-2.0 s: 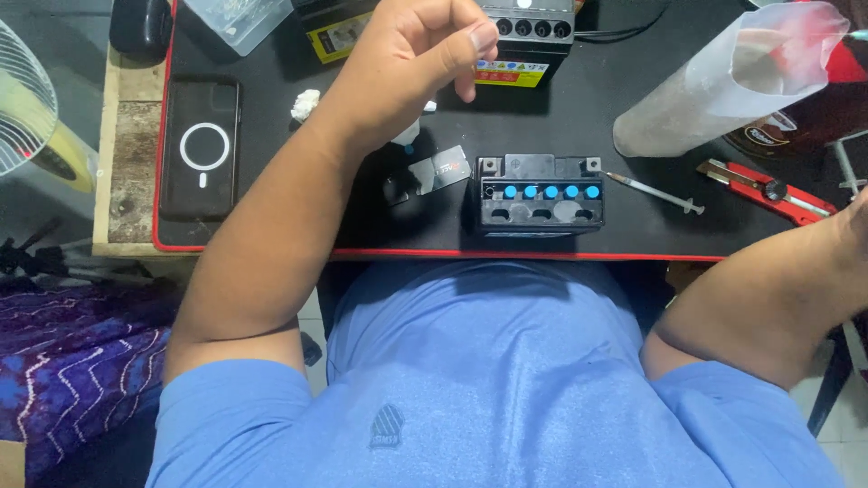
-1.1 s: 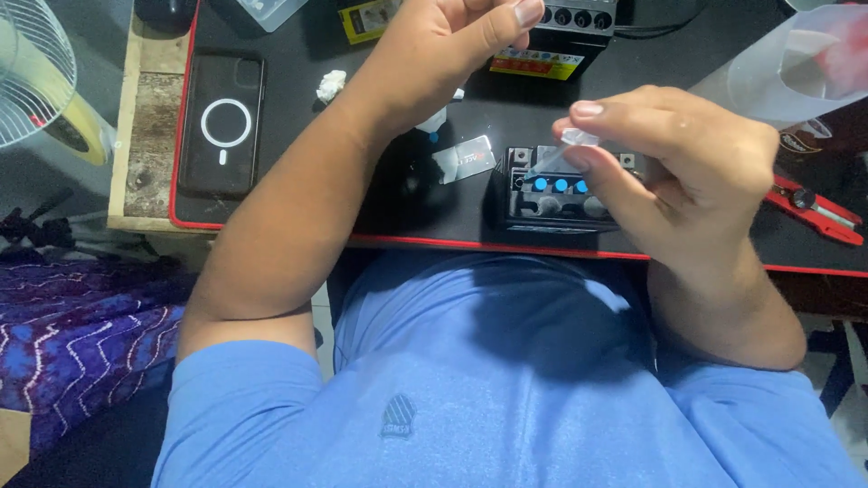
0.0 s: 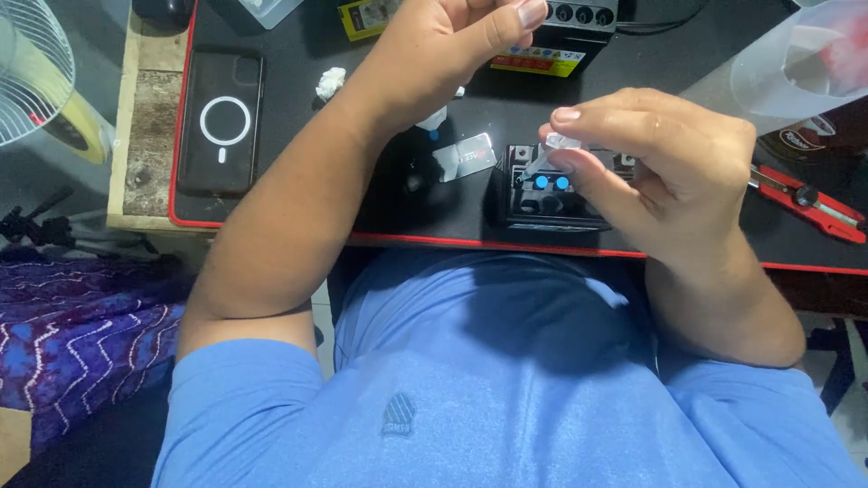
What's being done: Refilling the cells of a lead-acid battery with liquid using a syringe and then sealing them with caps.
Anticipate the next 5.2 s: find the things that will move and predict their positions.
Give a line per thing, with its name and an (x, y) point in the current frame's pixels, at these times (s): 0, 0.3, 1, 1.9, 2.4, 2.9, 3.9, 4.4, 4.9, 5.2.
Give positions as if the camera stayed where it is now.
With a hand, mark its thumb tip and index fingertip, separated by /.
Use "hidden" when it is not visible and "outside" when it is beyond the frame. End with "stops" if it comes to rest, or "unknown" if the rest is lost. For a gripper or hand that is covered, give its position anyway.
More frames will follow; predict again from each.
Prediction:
clear plastic syringe with white plunger: (547, 153) (545, 156) (540, 159) (543, 160) (546, 159) (549, 156) (555, 153) (557, 154) (563, 150) (568, 150)
left hand: (524, 30)/(543, 12) (524, 33)/(543, 9) (544, 77)/(538, 78) (537, 165)/(558, 158) (537, 165)/(547, 164) (534, 168)/(559, 160) (536, 172)/(567, 159) stops
right hand: (549, 142)/(562, 126) (545, 151)/(559, 130) (535, 164)/(542, 147) (581, 165)/(560, 141) (574, 160)/(555, 136) (572, 160)/(562, 141) (593, 157)/(570, 128) (614, 161)/(584, 113) (641, 162)/(605, 91) (657, 152)/(619, 87)

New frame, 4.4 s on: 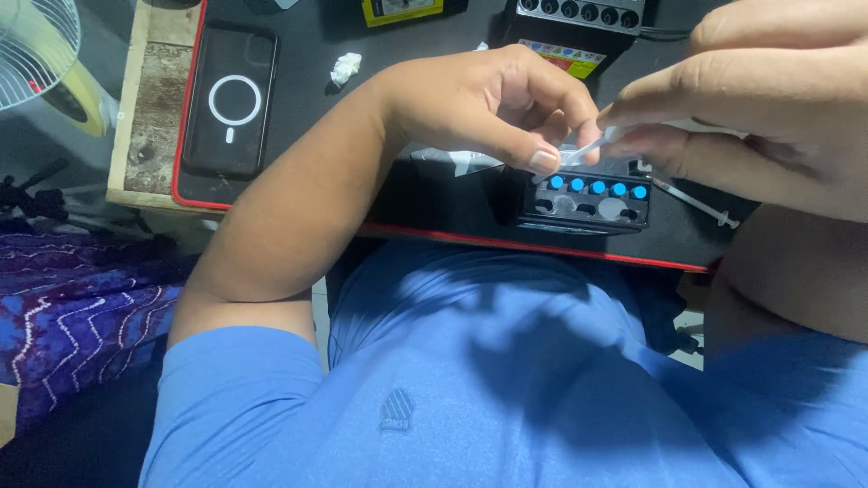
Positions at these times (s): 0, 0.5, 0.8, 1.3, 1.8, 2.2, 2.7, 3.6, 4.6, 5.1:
left hand: (550, 171)/(586, 159) (552, 171)/(585, 161) (551, 170)/(585, 163) (554, 170)/(584, 160) (551, 165)/(585, 155) (558, 167)/(568, 162) (559, 165)/(585, 152) (558, 163)/(586, 149) (555, 166)/(583, 152) (555, 164)/(576, 149)
right hand: (630, 166)/(603, 116) (655, 169)/(624, 96) (673, 160)/(639, 93) (679, 144)/(651, 91) (633, 162)/(617, 34) (589, 145)/(581, 72) (589, 128)/(616, 83) (597, 118)/(623, 80) (591, 127)/(622, 91) (582, 133)/(603, 119)

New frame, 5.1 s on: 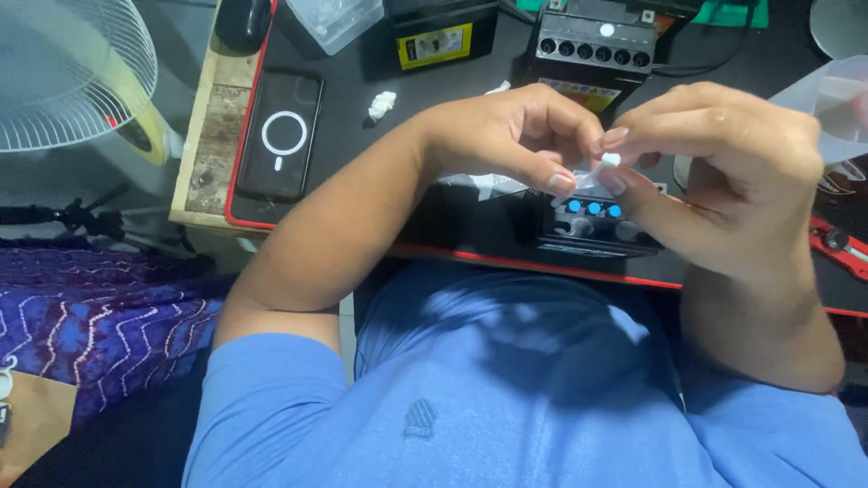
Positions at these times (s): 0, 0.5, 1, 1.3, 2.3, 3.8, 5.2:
right hand: (595, 161)/(614, 149) (591, 165)/(613, 154) (586, 166)/(610, 158) (582, 167)/(610, 158) (580, 166)/(608, 155) (583, 167)/(619, 151) (617, 141)/(706, 109)

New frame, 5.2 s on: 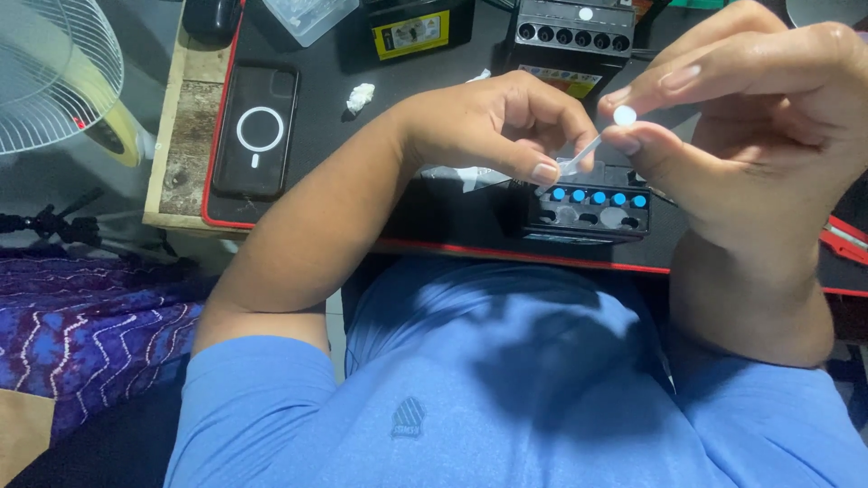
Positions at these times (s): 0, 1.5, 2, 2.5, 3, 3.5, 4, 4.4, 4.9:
clear plastic syringe with white plunger: (575, 160) (581, 159) (580, 160) (582, 161) (575, 162) (572, 167) (570, 170) (570, 171) (572, 179)
left hand: (554, 180)/(585, 171) (556, 181)/(585, 172) (554, 180)/(576, 167) (556, 180)/(580, 172) (548, 188)/(574, 172) outside/(370, 8) unknown
right hand: (598, 125)/(685, 88) (618, 144)/(684, 75) (567, 167)/(584, 147) (565, 169)/(569, 164) (556, 176)/(564, 171) (559, 176)/(569, 171) (560, 180)/(569, 179) (561, 184)/(574, 178) (564, 190)/(573, 182)

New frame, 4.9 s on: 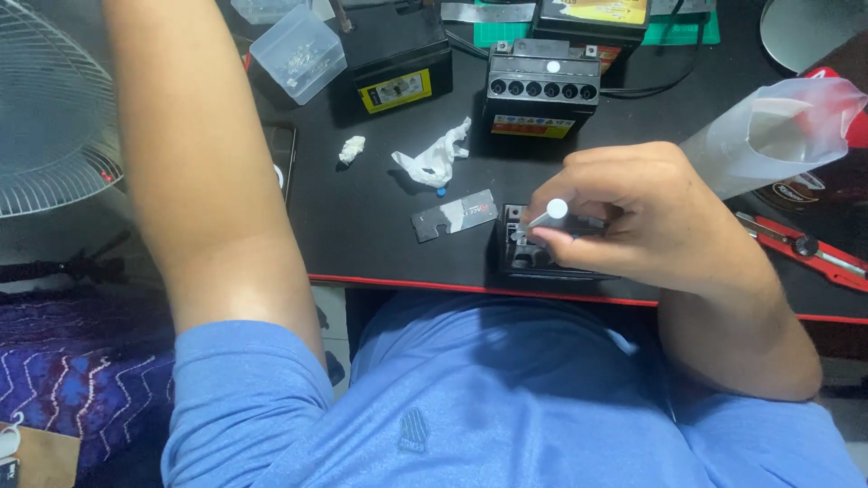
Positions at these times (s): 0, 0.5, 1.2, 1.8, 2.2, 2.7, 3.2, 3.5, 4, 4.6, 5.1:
clear plastic syringe with white plunger: (538, 221) (535, 214) (537, 215) (537, 213) (535, 210) stops
right hand: (532, 231)/(540, 224) (528, 223)/(536, 217) (531, 223)/(540, 218) (533, 224)/(546, 223) (529, 224)/(548, 216) (527, 219)/(541, 213) (538, 211)/(554, 154) (529, 218)/(579, 122) (530, 221)/(564, 158) (526, 222)/(564, 155) (532, 223)/(572, 147)

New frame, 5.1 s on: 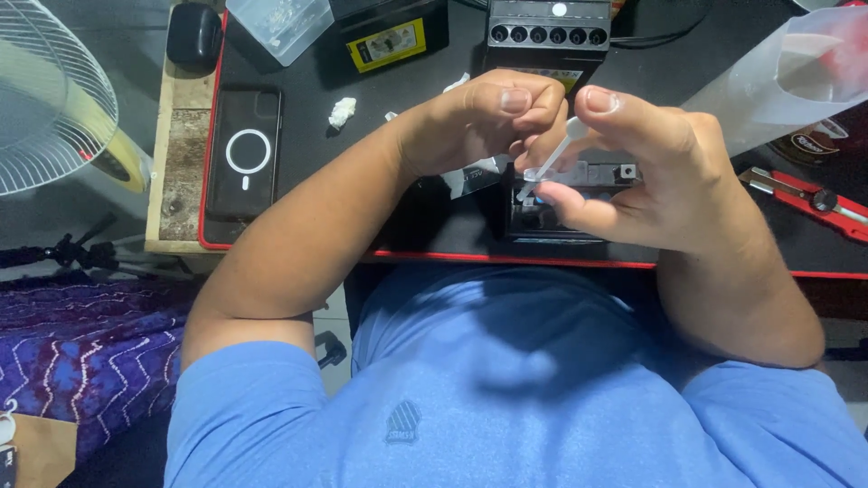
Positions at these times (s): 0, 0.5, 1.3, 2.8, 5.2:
left hand: (525, 109)/(517, 130) (524, 114)/(508, 128) (527, 116)/(512, 136) (511, 109)/(518, 139) (528, 86)/(508, 122)

